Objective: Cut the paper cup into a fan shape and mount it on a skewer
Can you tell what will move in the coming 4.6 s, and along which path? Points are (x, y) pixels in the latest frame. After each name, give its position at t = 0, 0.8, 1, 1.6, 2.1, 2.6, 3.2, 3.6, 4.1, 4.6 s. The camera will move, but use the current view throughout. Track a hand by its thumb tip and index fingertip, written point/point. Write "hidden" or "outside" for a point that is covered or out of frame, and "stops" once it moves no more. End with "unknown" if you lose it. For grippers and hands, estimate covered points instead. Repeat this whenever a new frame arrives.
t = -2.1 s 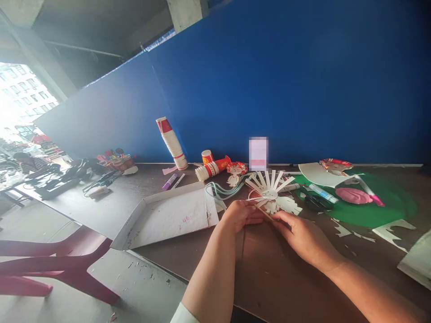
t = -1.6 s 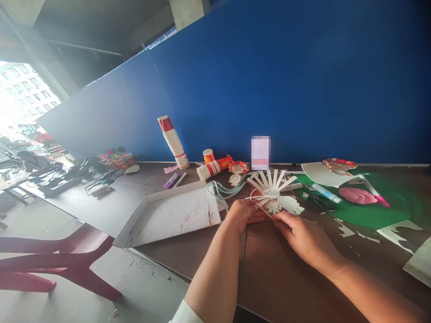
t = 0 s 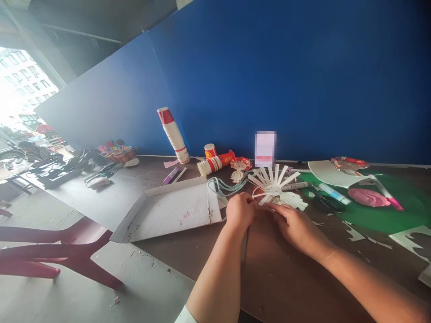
wooden skewer: hidden hidden hidden hidden hidden (304, 247) (297, 241) (294, 241) (290, 248) (280, 250)
left hand: (257, 202)/(257, 204) (264, 205)/(266, 205) (264, 203)/(267, 206) (255, 201)/(257, 200) (260, 203)/(265, 205) (259, 200)/(260, 201) (260, 197)/(260, 199) (259, 197)/(257, 199) (260, 201)/(260, 203) (257, 201)/(257, 203)
right hand: (275, 212)/(261, 204) (278, 218)/(261, 206) (277, 219)/(260, 209) (275, 216)/(259, 204) (271, 212)/(259, 201) (267, 209)/(258, 202) (263, 207)/(257, 201) (264, 208)/(259, 205) (262, 211)/(259, 204) (258, 215)/(256, 209)

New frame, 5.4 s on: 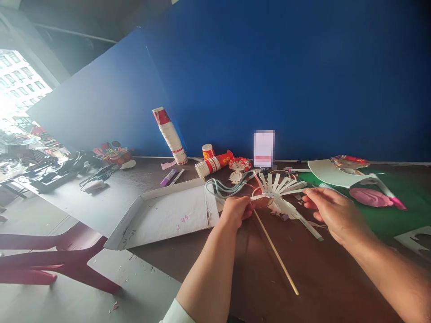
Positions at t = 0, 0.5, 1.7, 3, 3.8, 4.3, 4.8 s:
wooden skewer: (275, 249) (273, 246) (283, 255) (284, 253) (283, 256) (283, 257) (286, 260)
left hand: (253, 201)/(252, 203) (248, 199)/(249, 199) (257, 200)/(258, 202) (264, 197)/(260, 203) (263, 198)/(261, 203) (266, 199)/(259, 204) (270, 199)/(260, 205)
right hand: (304, 189)/(304, 194) (264, 214)/(261, 219) (268, 190)/(268, 185) (263, 203)/(263, 191) (265, 202)/(267, 190) (266, 203)/(265, 186) (267, 204)/(266, 192)

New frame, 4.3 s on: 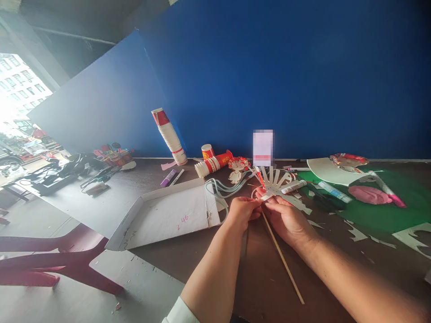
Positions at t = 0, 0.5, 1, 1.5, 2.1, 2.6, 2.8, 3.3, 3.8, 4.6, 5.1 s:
right hand: (265, 202)/(264, 185) (266, 203)/(265, 191) (266, 203)/(265, 191) (267, 202)/(265, 188) (265, 202)/(263, 188) (262, 209)/(263, 187) (260, 208)/(261, 186) (260, 205)/(262, 188) (260, 206)/(262, 186) (272, 191)/(267, 185) (271, 192)/(264, 185)

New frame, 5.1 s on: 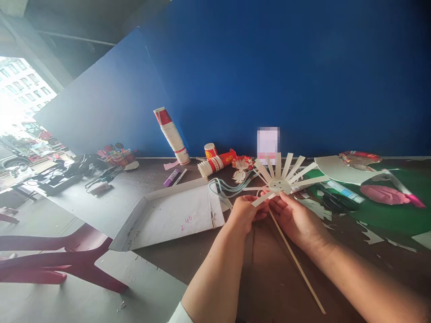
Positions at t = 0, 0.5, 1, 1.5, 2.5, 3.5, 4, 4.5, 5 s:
white paper cup fan: (280, 182) (279, 182) (279, 183) (277, 184) (275, 183) (273, 184) (270, 183) (273, 179) (274, 180)
wooden skewer: (296, 259) (295, 260) (298, 260) (301, 259) (293, 258) (301, 255) (298, 253) (297, 249) (298, 249)
right hand: (278, 192)/(271, 184) (277, 192)/(270, 185) (276, 192)/(269, 185) (275, 193)/(269, 189) (273, 193)/(267, 188) (273, 192)/(264, 189) (263, 205)/(261, 192) (267, 201)/(263, 185) (268, 201)/(266, 189)

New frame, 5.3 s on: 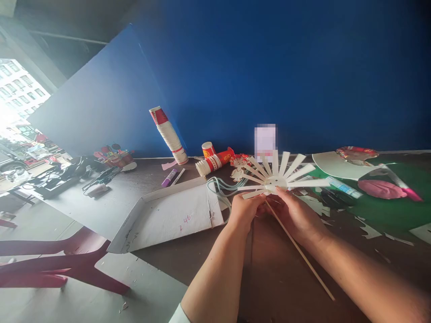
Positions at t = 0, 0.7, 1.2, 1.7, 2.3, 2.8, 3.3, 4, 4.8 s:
white paper cup fan: (275, 179) (275, 180) (275, 180) (273, 180) (271, 181) (272, 179) (258, 188) (271, 183) (265, 188)
right hand: (274, 186)/(269, 184) (274, 187)/(269, 187) (273, 186)/(265, 185) (270, 188)/(264, 187) (264, 202)/(260, 187) (267, 200)/(265, 188) (268, 201)/(264, 184) (265, 203)/(261, 190) (271, 218)/(267, 207)

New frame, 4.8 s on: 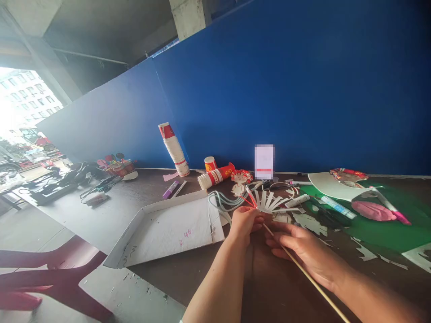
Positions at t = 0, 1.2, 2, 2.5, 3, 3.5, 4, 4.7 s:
white paper cup fan: (265, 205) (283, 196) (278, 205) (279, 205) (280, 206) (285, 208) (285, 210) (288, 214)
wooden skewer: (303, 270) (305, 256) (308, 272) (300, 272) (300, 270) (302, 269) (301, 270) (300, 274)
right hand: (271, 236)/(267, 224) (282, 206)/(278, 198) (273, 217)/(266, 215) (263, 221)/(262, 221) (264, 218)/(262, 212) (265, 221)/(264, 214) (264, 223)/(262, 217) (267, 227)/(266, 216)

